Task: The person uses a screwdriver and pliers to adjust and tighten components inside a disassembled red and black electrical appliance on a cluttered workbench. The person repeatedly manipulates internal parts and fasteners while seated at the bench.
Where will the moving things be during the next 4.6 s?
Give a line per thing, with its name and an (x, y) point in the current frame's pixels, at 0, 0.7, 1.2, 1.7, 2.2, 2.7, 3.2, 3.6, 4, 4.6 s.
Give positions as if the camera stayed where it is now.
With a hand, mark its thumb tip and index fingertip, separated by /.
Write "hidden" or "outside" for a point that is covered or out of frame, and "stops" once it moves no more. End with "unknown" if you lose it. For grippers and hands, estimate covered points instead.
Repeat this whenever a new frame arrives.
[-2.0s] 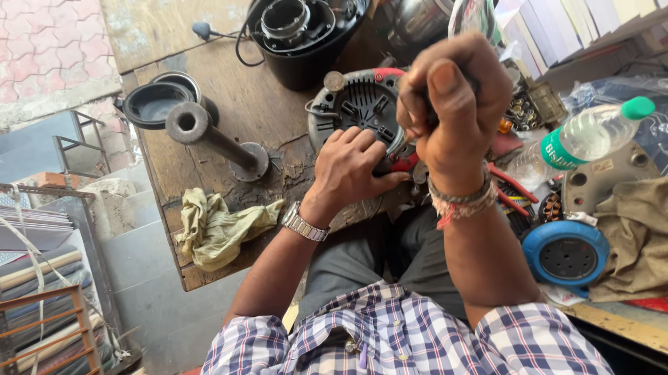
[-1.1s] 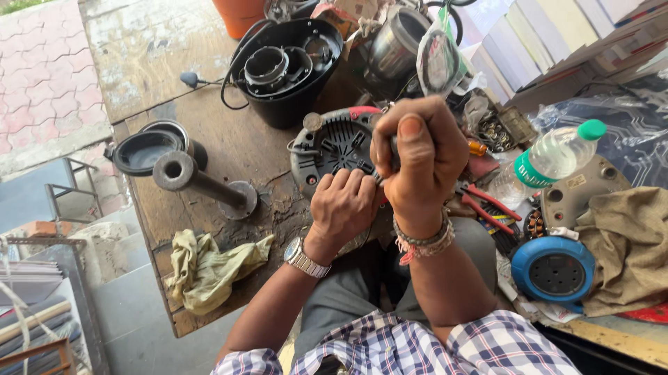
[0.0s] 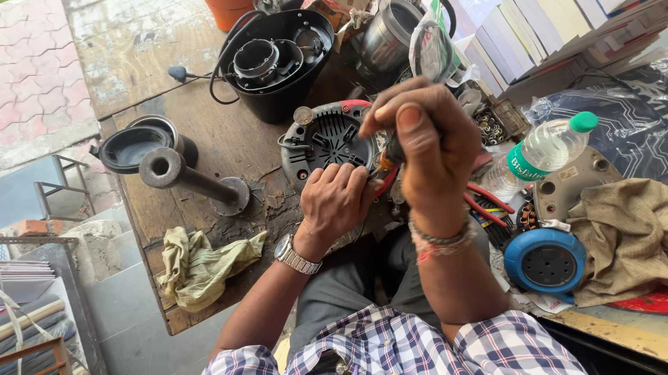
red and black appliance base: (335, 146) (330, 137) (327, 148) (343, 147) (348, 145) (357, 138) (358, 137) (356, 143) stops
black-handled screwdriver: (391, 152) (390, 150) (372, 146) (414, 151) (541, 108) (512, 111) (497, 113) (487, 115) hidden hidden
left hand: (383, 177)/(361, 181) (374, 181)/(360, 186) (376, 175)/(359, 183) (388, 199)/(369, 172) (380, 200)/(377, 180) (365, 178)/(354, 178) (366, 173)/(358, 154) (351, 168)/(356, 155) (352, 168)/(356, 156) (345, 171)/(347, 159)
right hand: (406, 109)/(398, 120) (375, 125)/(369, 134) (375, 90)/(364, 113) (450, 128)/(427, 126) (502, 121)/(539, 99) (496, 98)/(530, 94) (481, 103)/(508, 98) (467, 111)/(492, 102) (466, 145)/(469, 137) (422, 130)/(418, 123)

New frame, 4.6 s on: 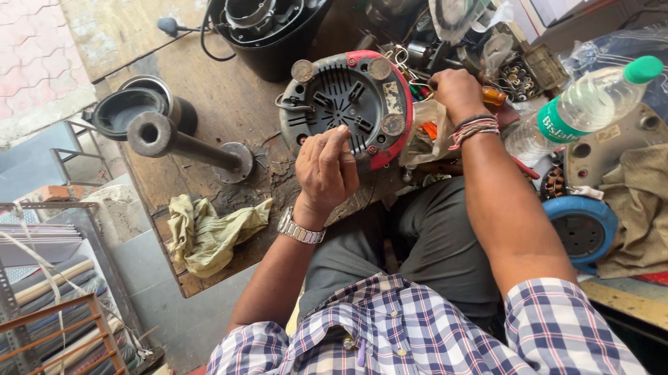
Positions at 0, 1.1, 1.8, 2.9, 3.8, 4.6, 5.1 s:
red and black appliance base: (345, 108) (341, 113) (353, 127) (353, 127) (353, 127) (333, 103) (328, 108)
red and green screwdriver: hidden (425, 88) (439, 243) (298, 81) (296, 138) (380, 119) (342, 82)
red-handled pliers: (522, 169) (522, 169) (522, 169) (491, 161) (513, 166) (421, 116) (450, 118)
left hand: (342, 141)/(342, 127) (381, 166)/(370, 154) (423, 268)/(418, 224) (309, 119)/(313, 69) (334, 144)/(330, 146) (364, 120)/(366, 109) (379, 105)/(372, 93)
right hand: (434, 92)/(431, 84) (434, 102)/(441, 92) (440, 255)/(447, 231) (488, 183)/(501, 165) (489, 197)/(502, 190) (384, 148)/(399, 144) (409, 143)/(417, 140)

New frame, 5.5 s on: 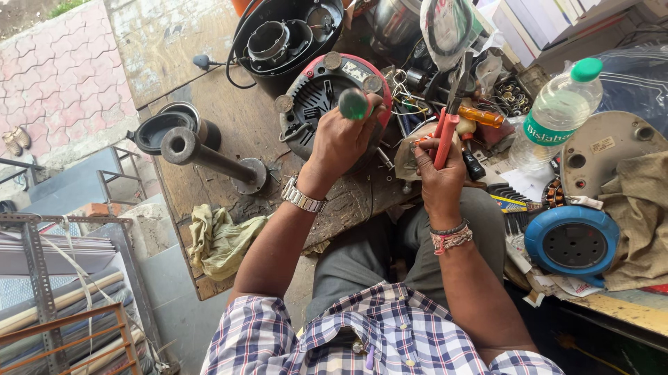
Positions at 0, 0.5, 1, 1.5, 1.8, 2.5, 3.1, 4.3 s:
red and green screwdriver: (354, 106) (371, 124) (370, 126) (466, 169) (478, 174) (268, 78) (335, 91) (274, 36)
red-handled pliers: (449, 120) (447, 119) (446, 120) (517, 184) (581, 244) (490, 203) (483, 205) (529, 212)
left hand: (379, 113)/(379, 100) (374, 123)/(384, 107) (379, 120)/(384, 106) (386, 129)/(396, 113) (388, 130)/(399, 114) (364, 101)/(362, 93) (377, 117)/(368, 113) (361, 96)/(360, 92)
right hand: (416, 148)/(422, 145) (416, 149)/(420, 145) (417, 151)/(421, 146) (475, 201)/(526, 178) (534, 248)/(591, 237) (455, 217)/(481, 193) (447, 218)/(471, 193) (482, 216)/(531, 185)

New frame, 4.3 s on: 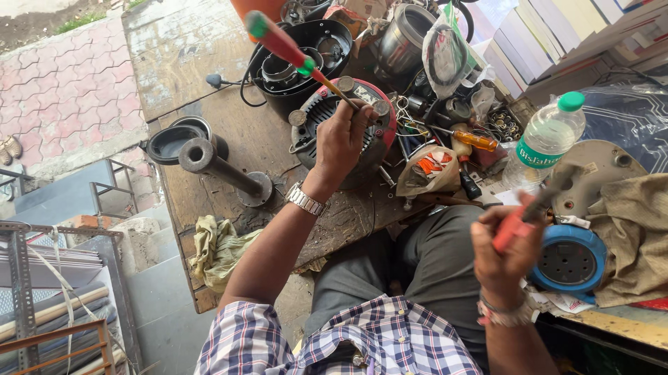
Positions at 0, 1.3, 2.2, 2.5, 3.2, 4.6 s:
red and green screwdriver: (292, 55) (394, 114) (365, 113) (370, 114) (468, 120) (374, 84)
red-handled pliers: (520, 219) (482, 208) (481, 206) (481, 207) (593, 188) (595, 197)
left hand: (368, 110)/(366, 107) (388, 134)/(387, 123) (386, 131)/(380, 123) (388, 133)/(382, 126) (395, 131)/(396, 125) (389, 123)/(375, 128)
right hand: (477, 223)/(521, 195) (452, 221)/(481, 194) (452, 220)/(480, 195) (452, 222)/(481, 195) (535, 207)/(614, 167) (530, 225)/(577, 185)

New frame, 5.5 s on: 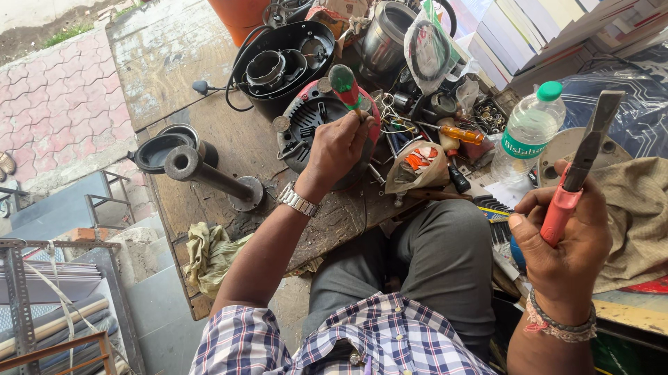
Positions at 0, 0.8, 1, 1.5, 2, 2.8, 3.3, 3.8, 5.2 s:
red and green screwdriver: (350, 94) (358, 98) (398, 110) (435, 115) (361, 127) (366, 80) (426, 94) (414, 75) (336, 27)
red-handled pliers: (571, 185) (560, 179) (553, 178) (567, 186) (584, 194) (562, 177) (563, 147) (590, 164) (496, 197)
left hand: (370, 122)/(363, 124) (373, 123)/(367, 124) (379, 127)/(374, 124) (383, 126)/(378, 126) (368, 121)/(370, 112) (373, 119)/(364, 121) (385, 123)/(374, 126) (381, 117)/(375, 109) (355, 99)/(352, 98)
right hand: (512, 216)/(557, 173) (506, 214)/(548, 170) (506, 213)/(553, 162) (524, 215)/(569, 165) (525, 217)/(584, 163) (515, 214)/(567, 161) (533, 191)/(586, 138) (547, 179)/(613, 119) (480, 223)/(508, 193)

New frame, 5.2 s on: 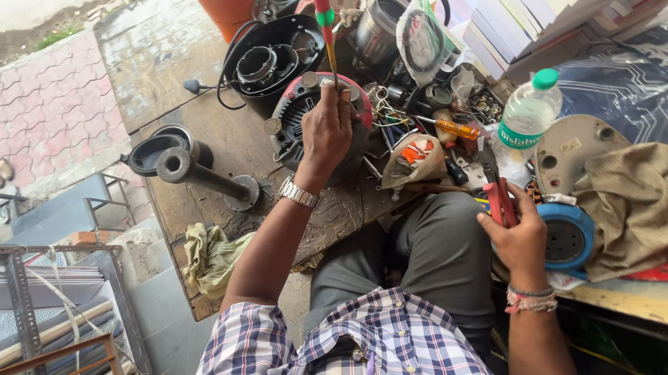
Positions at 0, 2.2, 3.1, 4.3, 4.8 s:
red and green screwdriver: (326, 21) (271, 65) (281, 82) (418, 56) (446, 56)
red-handled pliers: (495, 187) hidden (457, 115) (457, 170) (659, 113)
left hand: (348, 94)/(345, 93) (343, 102)/(338, 99) (346, 106)/(342, 100) (375, 108)/(375, 97) (378, 109)/(381, 98)

